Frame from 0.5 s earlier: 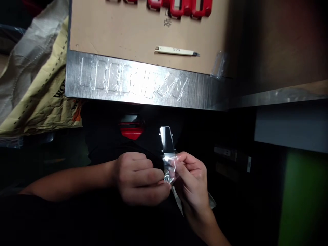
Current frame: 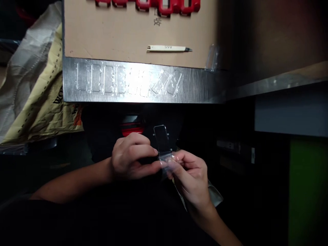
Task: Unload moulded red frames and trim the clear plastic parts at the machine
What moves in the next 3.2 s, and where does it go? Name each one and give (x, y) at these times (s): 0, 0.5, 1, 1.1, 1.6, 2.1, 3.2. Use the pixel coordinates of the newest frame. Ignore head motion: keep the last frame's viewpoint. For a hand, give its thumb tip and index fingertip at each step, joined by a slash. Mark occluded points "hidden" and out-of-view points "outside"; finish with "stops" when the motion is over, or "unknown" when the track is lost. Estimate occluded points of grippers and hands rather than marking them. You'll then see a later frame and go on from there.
clear plastic lens with protective film: (163, 143) (164, 143) (159, 142) (159, 143) (161, 142) (164, 136) (153, 159)
left hand: (167, 163)/(154, 152) (170, 160)/(157, 129) (161, 147)/(145, 110) (164, 153)/(150, 110) (143, 128)/(137, 125) (153, 170)/(165, 152) (155, 152)/(150, 149)
right hand: (168, 161)/(169, 166) (166, 160)/(167, 166) (162, 159)/(163, 164) (162, 159)/(163, 164) (164, 159)/(166, 162) (166, 152)/(166, 156) (159, 165)/(163, 171)

